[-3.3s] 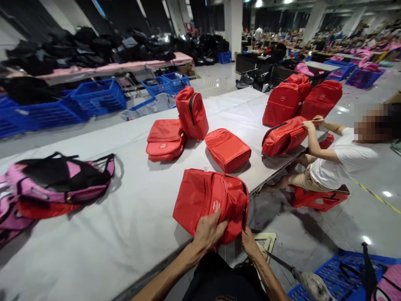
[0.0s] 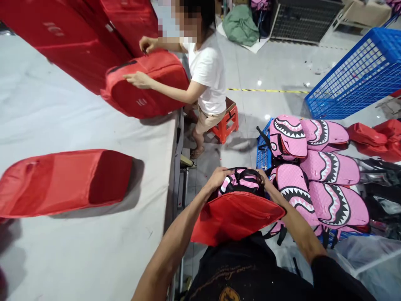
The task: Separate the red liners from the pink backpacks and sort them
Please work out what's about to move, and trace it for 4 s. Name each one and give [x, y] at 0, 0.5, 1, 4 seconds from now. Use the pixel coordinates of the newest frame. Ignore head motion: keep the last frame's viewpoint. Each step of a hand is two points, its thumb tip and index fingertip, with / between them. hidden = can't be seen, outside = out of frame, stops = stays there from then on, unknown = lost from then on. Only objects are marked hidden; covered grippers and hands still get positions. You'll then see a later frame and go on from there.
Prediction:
pink shark backpack with red lining: [238, 207] [236, 214] [239, 212] [222, 249]
left hand: [236, 173]/[230, 179] [238, 183]/[227, 191] [233, 181]/[224, 187] unknown

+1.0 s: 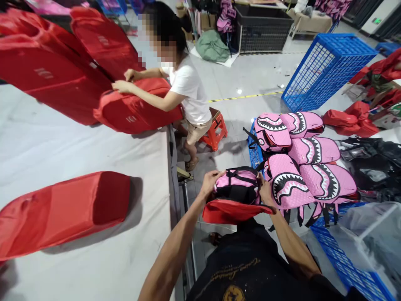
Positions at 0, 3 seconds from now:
pink shark backpack with red lining: [237, 196] [225, 225]
right hand: [261, 173]/[258, 185] [227, 199]/[237, 194]

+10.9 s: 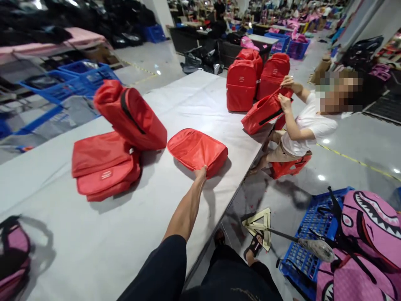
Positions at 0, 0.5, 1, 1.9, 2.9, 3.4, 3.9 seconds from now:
inside-out backpack with red lining: hidden [217, 221] [207, 195] [198, 221] [190, 227] [196, 215] outside

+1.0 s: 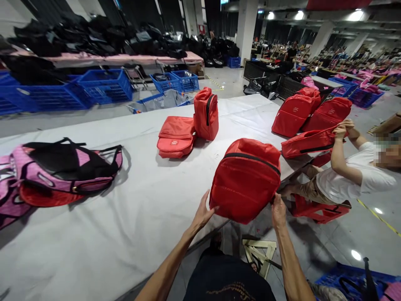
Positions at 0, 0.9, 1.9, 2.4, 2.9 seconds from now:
inside-out backpack with red lining: [246, 181] [239, 193] [231, 195] [233, 190] [281, 268]
left hand: [220, 204]/[212, 189] [217, 201]/[214, 196] [208, 231]/[217, 233] [231, 211]/[238, 200] [256, 282]/outside
right hand: [279, 193]/[270, 189] [253, 181]/[260, 174] [246, 169]/[250, 162] [243, 193]/[244, 182] outside

